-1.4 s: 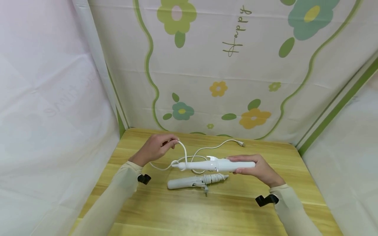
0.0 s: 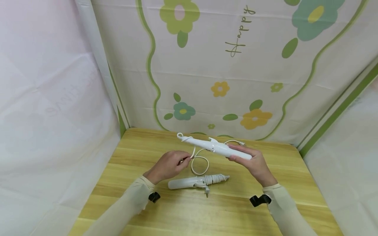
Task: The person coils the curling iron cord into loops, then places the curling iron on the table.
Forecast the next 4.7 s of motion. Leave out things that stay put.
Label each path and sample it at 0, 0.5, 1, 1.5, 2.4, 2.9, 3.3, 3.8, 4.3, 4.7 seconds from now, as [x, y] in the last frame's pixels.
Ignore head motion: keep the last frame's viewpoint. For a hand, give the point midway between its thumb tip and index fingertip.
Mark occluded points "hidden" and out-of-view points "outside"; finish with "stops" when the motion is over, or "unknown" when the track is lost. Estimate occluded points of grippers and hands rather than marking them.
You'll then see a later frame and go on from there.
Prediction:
white curling iron with power cord: [216, 148] [217, 151] [218, 161] [219, 165] [220, 144] [226, 141] [234, 134] [224, 151] [213, 171] [215, 165]
left hand: [191, 162] [186, 158] [188, 156] [191, 153] [191, 153] [192, 154] [194, 157] [186, 147] [182, 133] [185, 141]
right hand: [231, 153] [232, 155] [235, 162] [239, 164] [237, 150] [242, 147] [249, 142] [239, 156] [230, 171] [237, 166]

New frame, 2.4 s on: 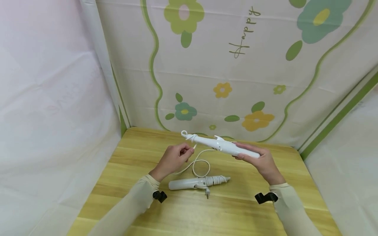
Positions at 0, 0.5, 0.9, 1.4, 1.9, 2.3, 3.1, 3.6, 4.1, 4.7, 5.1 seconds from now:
white curling iron with power cord: [222, 146] [229, 142] [237, 136] [226, 152] [215, 173] [218, 167] [229, 137] [226, 144] [223, 155] [220, 163] [223, 160]
left hand: [193, 154] [194, 155] [196, 158] [189, 148] [184, 134] [187, 142] [194, 163] [192, 156] [191, 153] [195, 144] [197, 153]
right hand: [239, 152] [245, 149] [251, 144] [241, 157] [232, 173] [239, 168] [246, 145] [242, 150] [239, 160] [239, 165] [244, 163]

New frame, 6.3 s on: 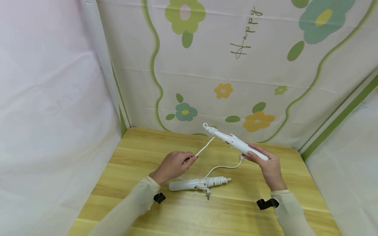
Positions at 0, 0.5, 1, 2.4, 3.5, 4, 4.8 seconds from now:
white curling iron with power cord: [235, 142] [229, 153] [220, 173] [225, 147] [241, 131] [232, 144] [213, 176]
left hand: [195, 164] [197, 159] [192, 148] [200, 160] [199, 149] [186, 149] [191, 141]
right hand: [250, 150] [243, 159] [239, 172] [244, 155] [258, 144] [248, 153] [235, 176]

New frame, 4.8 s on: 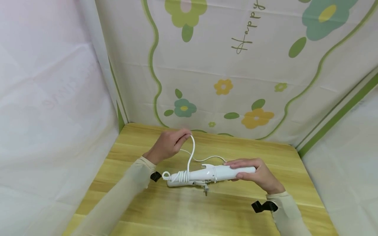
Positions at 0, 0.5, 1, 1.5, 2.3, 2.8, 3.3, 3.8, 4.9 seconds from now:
white curling iron with power cord: [213, 174] [221, 158] [226, 146] [224, 146] [213, 171] [217, 166] [226, 145] [233, 140] [215, 170]
left hand: [190, 138] [196, 161] [198, 171] [193, 161] [192, 156] [196, 161] [203, 159] [197, 163] [194, 148]
right hand: [235, 173] [246, 161] [246, 153] [242, 155] [233, 171] [240, 168] [247, 151] [249, 150] [234, 171]

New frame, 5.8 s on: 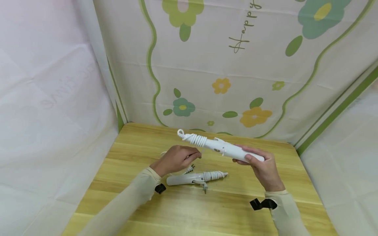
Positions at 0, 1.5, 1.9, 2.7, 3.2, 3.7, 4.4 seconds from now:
white curling iron with power cord: [221, 147] [211, 168] [211, 175] [219, 149] [227, 144] [216, 164] [215, 170]
left hand: [198, 159] [193, 151] [195, 155] [200, 161] [196, 158] [196, 154] [198, 162]
right hand: [244, 153] [229, 168] [234, 173] [241, 153] [245, 151] [231, 166] [239, 170]

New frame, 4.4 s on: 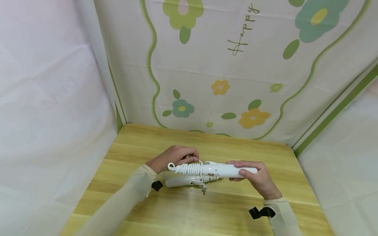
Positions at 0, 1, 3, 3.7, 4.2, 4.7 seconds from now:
white curling iron with power cord: [214, 170] [219, 151] [213, 164] [214, 158] [206, 173] [206, 179]
left hand: [198, 162] [202, 169] [196, 169] [198, 171] [195, 170] [195, 167]
right hand: [237, 170] [236, 158] [236, 164] [228, 162] [223, 173] [228, 178]

